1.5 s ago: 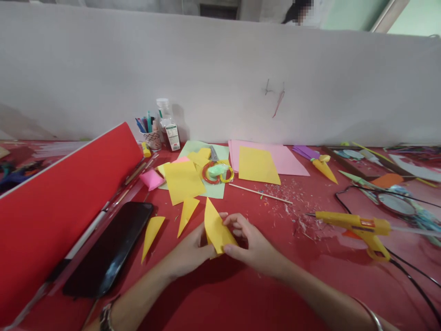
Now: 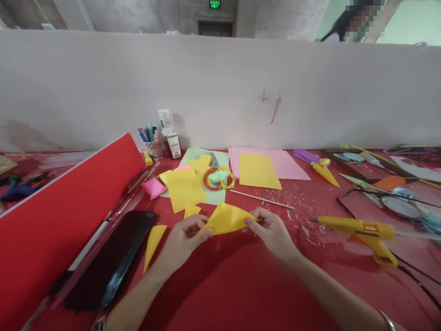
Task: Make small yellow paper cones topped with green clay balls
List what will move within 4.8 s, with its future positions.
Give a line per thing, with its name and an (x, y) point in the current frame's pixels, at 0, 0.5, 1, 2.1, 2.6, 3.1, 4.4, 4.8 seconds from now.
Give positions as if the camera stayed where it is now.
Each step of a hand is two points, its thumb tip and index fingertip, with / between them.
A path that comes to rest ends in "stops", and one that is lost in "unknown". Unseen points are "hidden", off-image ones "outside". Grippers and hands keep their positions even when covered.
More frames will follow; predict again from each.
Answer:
creased yellow paper square: (227, 219) (221, 216) (227, 221) (227, 229) (225, 231) (224, 239) (229, 238) (228, 240)
left hand: (214, 230)/(208, 233) (218, 227)/(210, 240) (227, 233)/(226, 247) (225, 245)/(225, 254) (229, 249)/(227, 262) (235, 254)/(230, 246) (231, 241)/(231, 256) (230, 239)/(232, 260)
right hand: (244, 218)/(252, 226) (238, 225)/(245, 217) (230, 237)/(231, 244) (232, 242)/(228, 246) (233, 236)/(240, 237) (233, 250)/(240, 253) (230, 240)/(234, 245) (229, 239)/(229, 227)

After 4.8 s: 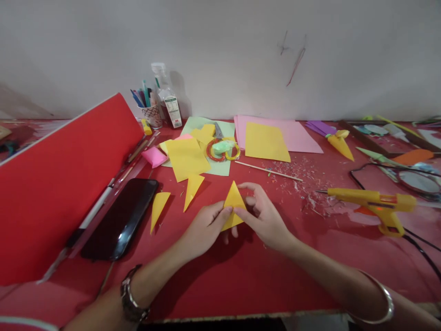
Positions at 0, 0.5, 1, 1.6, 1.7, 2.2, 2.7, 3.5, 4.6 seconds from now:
creased yellow paper square: (233, 207) (229, 215) (226, 214) (227, 205) (226, 210) (226, 222) (227, 223) (230, 225) (230, 220)
left hand: (235, 206)/(236, 225) (236, 212)/(236, 233) (232, 207)/(229, 239) (238, 219)/(230, 237) (237, 215)/(230, 236) (218, 202)/(223, 214) (218, 206)/(223, 215) unknown
right hand: (234, 206)/(234, 195) (234, 210)/(246, 229) (235, 208)/(244, 232) (234, 210)/(239, 230) (233, 213)/(240, 233) (230, 234)/(224, 215) (232, 237)/(229, 220) (237, 216)/(237, 224) (236, 208)/(251, 227)

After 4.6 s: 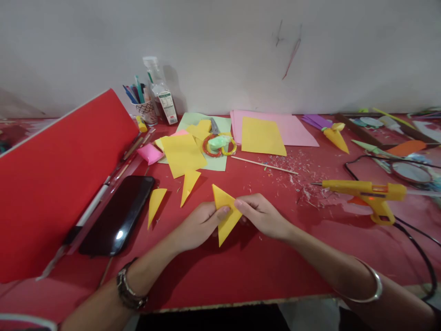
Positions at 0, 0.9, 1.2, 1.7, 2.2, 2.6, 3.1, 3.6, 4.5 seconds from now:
creased yellow paper square: (225, 213) (224, 215) (217, 210) (221, 205) (223, 208) (221, 202) (222, 203) (222, 209) (236, 235)
left hand: (232, 207)/(222, 224) (228, 202)/(217, 236) (213, 188)/(211, 206) (223, 207)/(235, 228) (222, 213)/(239, 227) (233, 210)/(230, 230) (233, 213)/(225, 243) (236, 217)/(223, 242) (241, 241)/(226, 259)
right hand: (231, 201)/(246, 220) (231, 205)/(239, 219) (232, 215)/(225, 207) (234, 204)/(235, 210) (233, 206)/(236, 204) (232, 203)/(232, 198) (229, 208)/(233, 212) (228, 210)/(233, 221) (227, 213)/(243, 224)

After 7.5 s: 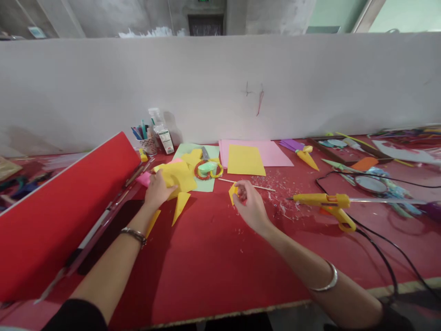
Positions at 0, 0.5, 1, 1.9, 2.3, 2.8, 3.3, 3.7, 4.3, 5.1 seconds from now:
creased yellow paper square: (234, 192) (224, 194) (218, 195) stops
rectangular yellow paper sheet: (176, 177) (173, 171) (164, 185) (234, 251) (234, 248) (229, 243) stops
left hand: (176, 185)/(164, 170) (166, 174)/(160, 154) (154, 171)/(141, 151) (215, 266)/(225, 236) (220, 273)/(224, 230) (227, 257)/(223, 226) (228, 259)/(224, 226) (228, 263)/(224, 224) (229, 269)/(223, 223) (225, 281)/(227, 250)
right hand: (234, 198)/(230, 192) (228, 205)/(220, 204) (235, 199)/(219, 192) (251, 266)/(241, 268) (250, 253)/(254, 260) (226, 237)/(236, 242) (224, 231)/(235, 238) stops

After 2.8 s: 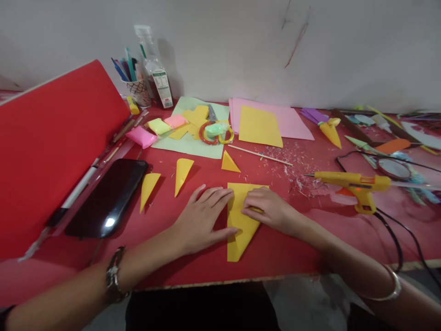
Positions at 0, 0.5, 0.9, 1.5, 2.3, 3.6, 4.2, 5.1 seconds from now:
left hand: (238, 230)/(234, 197) (239, 231)/(234, 197) (239, 234)/(234, 196) (239, 240)/(233, 195) (235, 251)/(237, 221) (229, 257)/(240, 224) (227, 257)/(240, 223) (226, 259)/(234, 212)
right hand: (239, 210)/(246, 214) (237, 203)/(246, 210) (236, 202)/(245, 209) (236, 201)/(245, 208) (236, 201)/(247, 209) (251, 253)/(238, 247) (264, 245)/(252, 232) (277, 212)/(268, 197)

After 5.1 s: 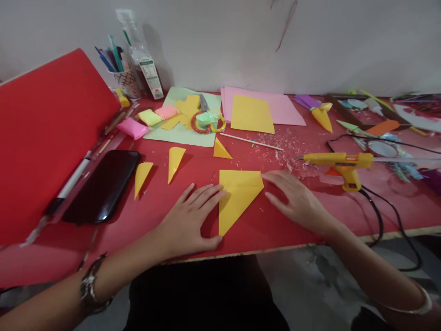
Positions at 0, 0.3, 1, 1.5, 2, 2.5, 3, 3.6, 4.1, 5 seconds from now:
rectangular yellow paper sheet: (236, 196) (234, 202) (231, 183) (232, 205) (232, 214) (229, 200) stops
left hand: (218, 237)/(226, 195) (214, 230)/(220, 186) (228, 212)/(225, 190) (201, 184)/(209, 185) (209, 218)/(222, 214) (219, 217)/(212, 221) (213, 212)/(202, 217) (217, 233)/(232, 220) (207, 246)/(222, 214) (190, 240)/(208, 215)
right hand: (267, 192)/(259, 179) (253, 197)/(242, 193) (245, 189)/(234, 173) (256, 235)/(241, 186) (248, 215)/(235, 213) (236, 213)/(235, 218) (232, 206)/(238, 208) (231, 204)/(240, 209) (232, 204)/(239, 208) (240, 236)/(227, 212)

